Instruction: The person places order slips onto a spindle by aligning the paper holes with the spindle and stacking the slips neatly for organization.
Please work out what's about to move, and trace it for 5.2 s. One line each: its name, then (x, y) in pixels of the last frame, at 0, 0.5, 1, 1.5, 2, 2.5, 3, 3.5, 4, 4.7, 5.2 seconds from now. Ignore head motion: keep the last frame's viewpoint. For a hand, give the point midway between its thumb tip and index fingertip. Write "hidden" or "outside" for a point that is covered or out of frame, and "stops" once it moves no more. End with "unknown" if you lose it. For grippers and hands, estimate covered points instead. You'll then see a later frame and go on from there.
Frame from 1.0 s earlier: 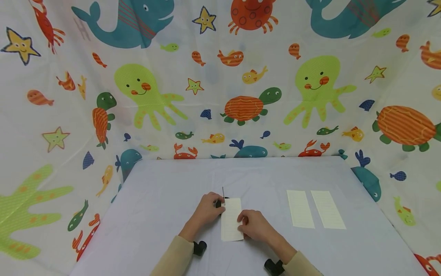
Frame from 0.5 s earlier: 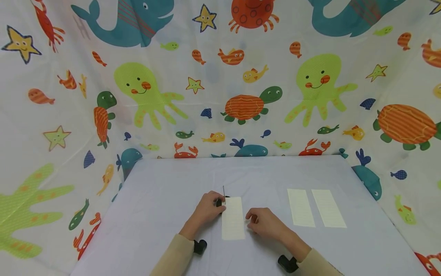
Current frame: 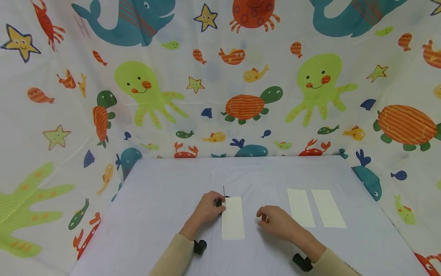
cream lined order slip: (301, 208) (301, 208) (301, 208) (301, 208) (301, 208) (300, 208) (298, 210) (298, 211) (298, 209) (296, 206) (289, 205)
right hand: (255, 223) (266, 217) (277, 211) (292, 209) (300, 211) (300, 211) (300, 212) (299, 210) (300, 204) (298, 204) (290, 204)

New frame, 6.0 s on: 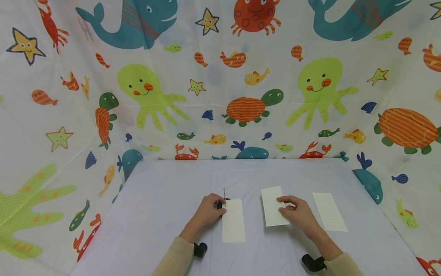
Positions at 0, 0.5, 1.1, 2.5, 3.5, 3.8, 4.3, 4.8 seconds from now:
cream lined order slip: (275, 206) (267, 205) (260, 202) (243, 198) (233, 201) stops
left hand: (221, 209) (221, 208) (221, 209) (217, 190) (220, 181) stops
right hand: (275, 205) (267, 204) (260, 201) (244, 196) (234, 199) stops

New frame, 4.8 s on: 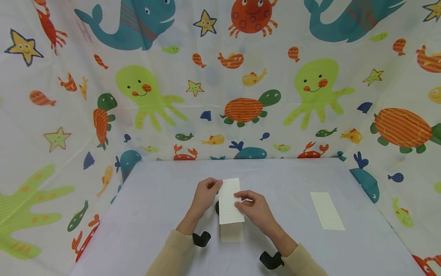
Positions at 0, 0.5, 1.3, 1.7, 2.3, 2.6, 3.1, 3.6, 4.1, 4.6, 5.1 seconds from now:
cream lined order slip: (231, 201) (232, 202) (231, 204) (231, 210) (231, 216) (231, 218) stops
left hand: (219, 183) (220, 184) (219, 188) (219, 193) (219, 198) (219, 202) (218, 202) (222, 208) stops
right hand: (231, 201) (232, 201) (231, 205) (232, 210) (233, 220) (233, 222) (233, 225) (234, 224) (237, 226) (247, 227) (264, 233)

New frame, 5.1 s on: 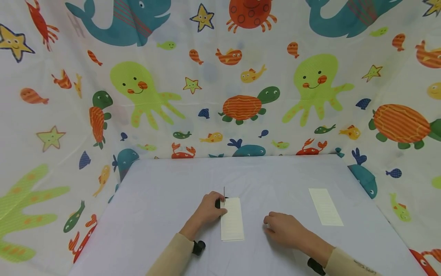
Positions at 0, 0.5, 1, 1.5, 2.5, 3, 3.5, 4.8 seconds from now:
cream lined order slip: (326, 207) (326, 207) (326, 207) (326, 207) (326, 207) (323, 207) (324, 209) (312, 200)
right hand: (263, 231) (285, 223) (300, 214) (316, 211) (328, 209) (328, 209) (328, 210) (319, 206)

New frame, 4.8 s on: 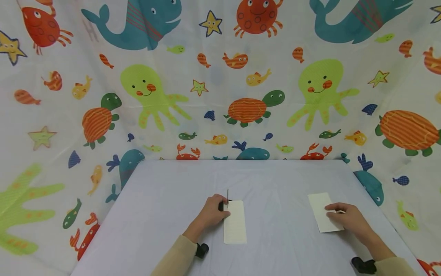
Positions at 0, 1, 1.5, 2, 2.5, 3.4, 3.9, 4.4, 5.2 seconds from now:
cream lined order slip: (325, 212) (301, 206) (292, 206) (279, 200) (273, 200) (267, 208) (255, 200) (244, 196) (239, 198)
left hand: (224, 209) (224, 207) (224, 208) (223, 206) (223, 207) (222, 209) (218, 194) (219, 180) (223, 179)
right hand: (324, 211) (304, 208) (293, 208) (282, 205) (275, 202) (262, 202) (252, 199) (243, 196) (237, 199)

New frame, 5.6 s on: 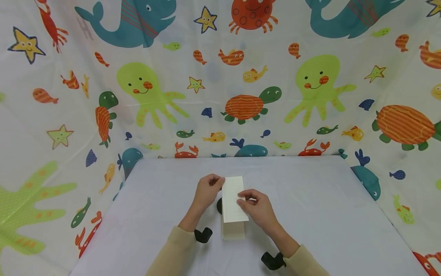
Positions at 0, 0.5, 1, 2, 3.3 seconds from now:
cream lined order slip: (234, 199) (234, 199) (234, 200) (232, 211) (231, 217)
left hand: (221, 180) (220, 180) (221, 182) (220, 193) (219, 198)
right hand: (234, 199) (233, 200) (233, 201) (234, 215) (234, 224)

